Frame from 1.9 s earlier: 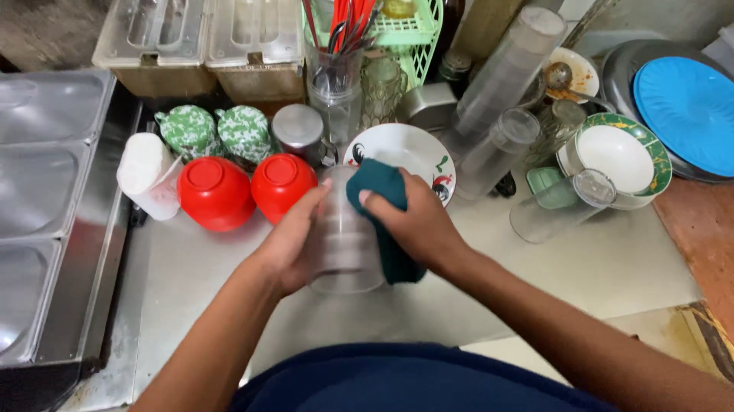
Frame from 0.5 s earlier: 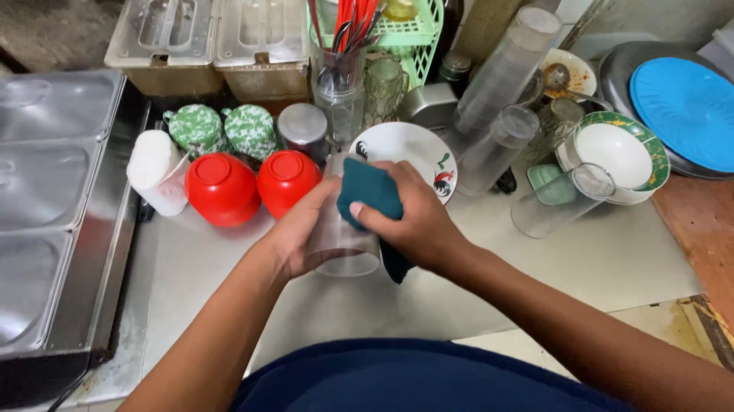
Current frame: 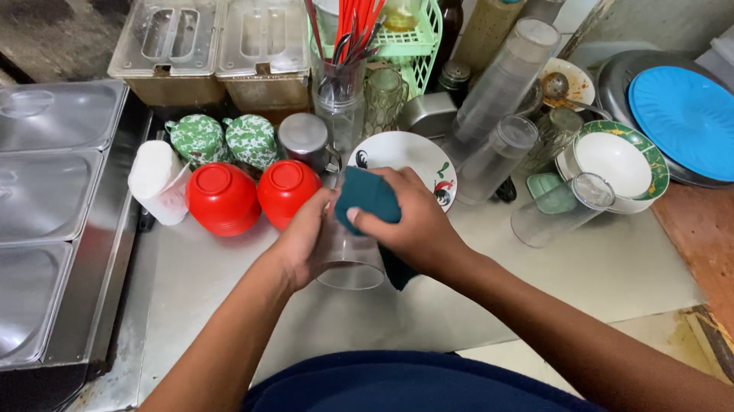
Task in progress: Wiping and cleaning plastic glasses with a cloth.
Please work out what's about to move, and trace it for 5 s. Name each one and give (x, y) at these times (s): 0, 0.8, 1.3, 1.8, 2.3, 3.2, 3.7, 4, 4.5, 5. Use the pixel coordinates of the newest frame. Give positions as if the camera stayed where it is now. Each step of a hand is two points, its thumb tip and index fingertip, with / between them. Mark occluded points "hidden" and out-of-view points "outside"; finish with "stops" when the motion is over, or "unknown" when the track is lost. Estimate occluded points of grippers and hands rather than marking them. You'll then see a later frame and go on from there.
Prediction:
clear plastic glass: (349, 236) (343, 239) (346, 238) (332, 229) (325, 228) (303, 193) (312, 173) (316, 172) (336, 162) (303, 193)
dark teal cloth: (374, 208) (376, 215) (374, 204) (370, 213) (358, 232) (345, 224) (354, 230) (342, 203) (369, 221) (379, 253)
left hand: (337, 192)/(362, 206) (335, 191)/(365, 207) (332, 199)/(355, 207) (319, 182)/(351, 198) (312, 181)/(344, 198) (301, 166)/(314, 173) (295, 150)/(319, 157) (313, 141)/(331, 151) (310, 154)/(332, 159) (284, 164)/(309, 167)
right hand: (355, 218)/(364, 180) (359, 222)/(384, 184) (357, 213)/(373, 174) (350, 220)/(365, 190) (342, 250)/(349, 200) (328, 242)/(336, 211) (335, 188)/(334, 210) (326, 219)/(330, 187) (349, 195)/(353, 211) (385, 215)/(361, 237)

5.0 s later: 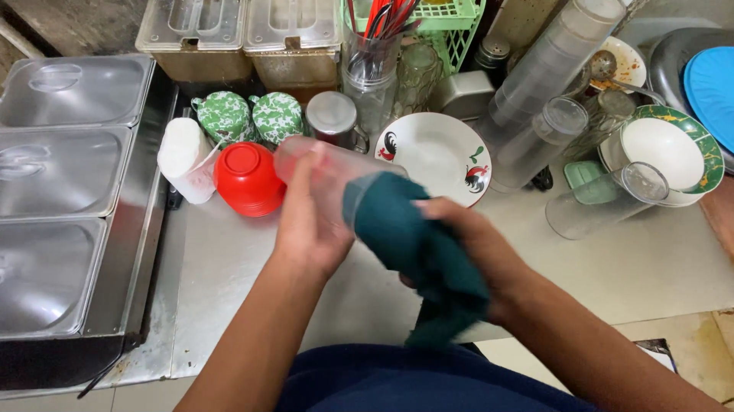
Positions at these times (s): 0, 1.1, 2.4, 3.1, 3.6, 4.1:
clear plastic glass: (335, 180) (349, 204) (351, 205) (348, 213) (355, 211) (354, 202)
left hand: (317, 148)/(340, 151) (315, 178)/(356, 184) (359, 183)/(359, 187) (359, 185)/(356, 192) (337, 183)/(349, 189) (341, 172)/(353, 188)
right hand: (425, 207)/(396, 228) (404, 200)/(388, 223) (382, 218)/(383, 202) (382, 215)/(378, 215) (400, 195)/(387, 220) (405, 196)/(382, 224)

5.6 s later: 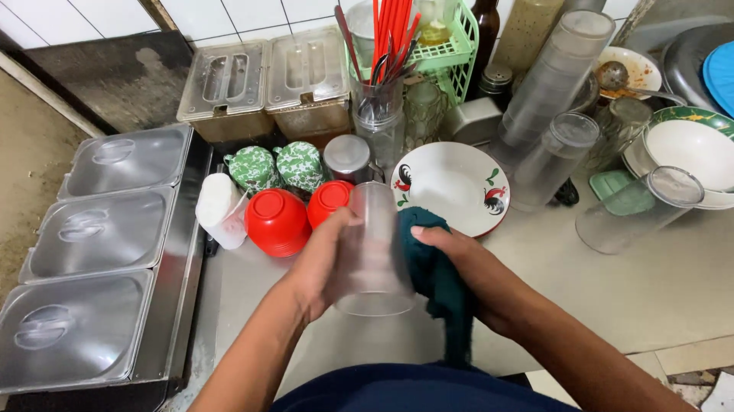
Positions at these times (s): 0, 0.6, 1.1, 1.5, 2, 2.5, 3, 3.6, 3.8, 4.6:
clear plastic glass: (372, 250) (378, 240) (374, 237) (360, 221) (332, 219) (339, 215) (358, 215) (351, 214) (356, 218) (369, 272)
dark teal cloth: (437, 272) (434, 273) (435, 281) (432, 297) (418, 301) (399, 266) (386, 260) (366, 237) (376, 248) (413, 255)
left hand: (353, 215)/(382, 234) (368, 205)/(384, 224) (379, 209)/(385, 211) (348, 190)/(359, 205) (310, 190)/(322, 203) (316, 191)/(337, 195) (351, 188)/(366, 194) (351, 189)/(358, 196) (356, 189)/(365, 197) (333, 214)/(392, 226)
right hand: (418, 229)/(406, 244) (417, 227)/(404, 235) (413, 229)/(406, 242) (428, 248)/(402, 274) (419, 277)/(401, 291) (386, 283)/(400, 228) (397, 224)/(373, 231) (358, 269)/(355, 198) (371, 225)/(352, 209) (388, 272)/(405, 221)

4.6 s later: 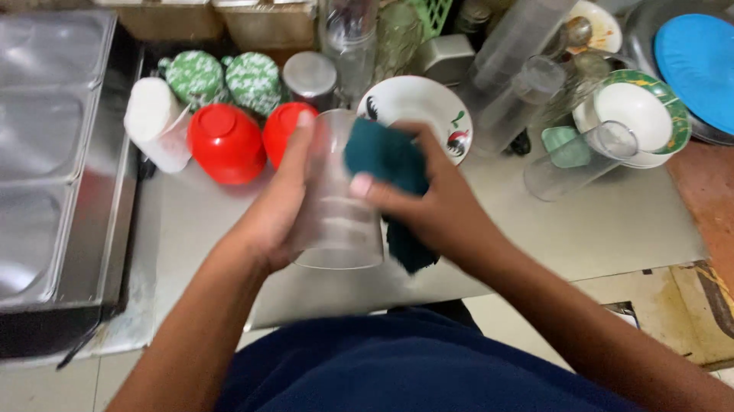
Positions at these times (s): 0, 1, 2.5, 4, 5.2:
clear plastic glass: (338, 192) (344, 191) (350, 179) (372, 152) (384, 159)
dark teal cloth: (390, 174) (378, 187) (403, 162) (422, 136) (436, 119)
left hand: (304, 118)/(366, 146) (331, 123)/(375, 147) (342, 107)/(378, 134) (373, 98)/(393, 128) (369, 107)/(397, 134)
right hand: (363, 188)/(383, 138) (350, 209)/(379, 160) (373, 179)/(388, 148) (401, 159)/(416, 115) (414, 136)/(429, 100)

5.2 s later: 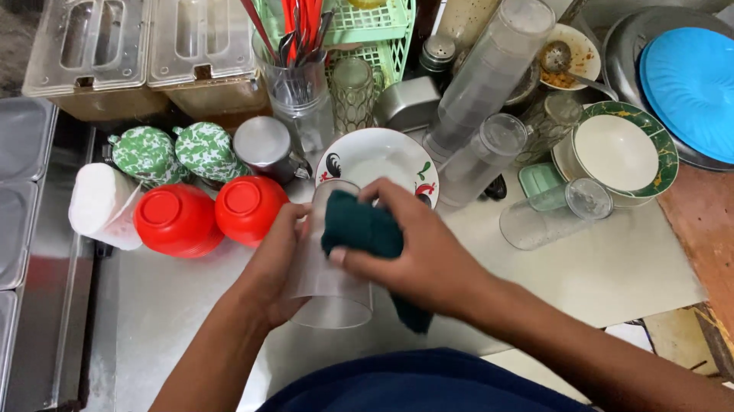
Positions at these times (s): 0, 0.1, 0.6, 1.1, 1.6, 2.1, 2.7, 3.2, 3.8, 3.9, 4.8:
clear plastic glass: (330, 256) (327, 258) (331, 270) (330, 283) (339, 302) (327, 297) (328, 305) (331, 319) (330, 302) (341, 328) (360, 299)
dark teal cloth: (367, 235) (362, 250) (367, 272) (371, 249) (370, 245) (361, 266) (351, 318) (376, 301) (356, 319) (378, 308) (404, 259)
left hand: (309, 207)/(345, 225) (304, 207)/(341, 221) (323, 218)/(347, 231) (319, 222)/(354, 230) (322, 235)/(361, 249) (317, 222)/(353, 242) (312, 241)/(348, 255) (323, 267)/(356, 274) (324, 239)/(358, 255) (336, 255)/(367, 280) (342, 238)/(378, 255)
right hand: (339, 262)/(362, 209) (337, 286)/(354, 229) (347, 310)/(359, 247) (347, 267)/(359, 217) (343, 266)/(363, 210) (331, 295)/(349, 227) (337, 366)/(338, 280) (348, 329)/(366, 256) (336, 360)/(357, 273) (347, 332)/(369, 259) (382, 270)/(401, 221)

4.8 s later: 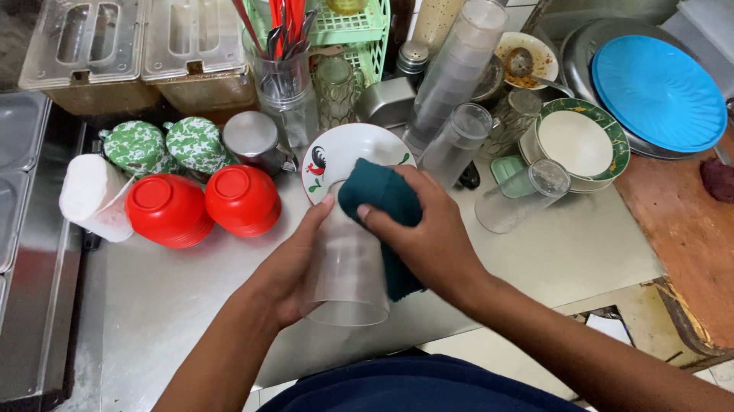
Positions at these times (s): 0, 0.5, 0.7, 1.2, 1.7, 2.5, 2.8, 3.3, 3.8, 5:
clear plastic glass: (346, 256) (329, 252) (335, 255) (332, 269) (330, 278) (332, 272) (342, 274) (334, 261) (340, 266) hidden
dark teal cloth: (384, 208) (358, 255) (380, 214) (356, 260) (367, 252) (372, 222) (366, 234) (381, 232) (353, 254) (403, 251)
left hand: (329, 198)/(362, 218) (312, 186)/(354, 210) (323, 198)/(354, 215) (318, 208)/(357, 220) (312, 216)/(350, 229) (312, 207)/(355, 231) (326, 216)/(360, 239) (308, 196)/(348, 220) (317, 196)/(364, 224) (367, 313)/(347, 244)
right hand: (365, 215)/(381, 177) (347, 286)/(346, 220) (363, 214)/(370, 188) (354, 295)/(344, 230) (362, 279)/(358, 220) (358, 225)/(360, 200) (353, 253)/(358, 204) (365, 237)/(382, 198) (345, 287)/(341, 223) (374, 251)/(365, 236)

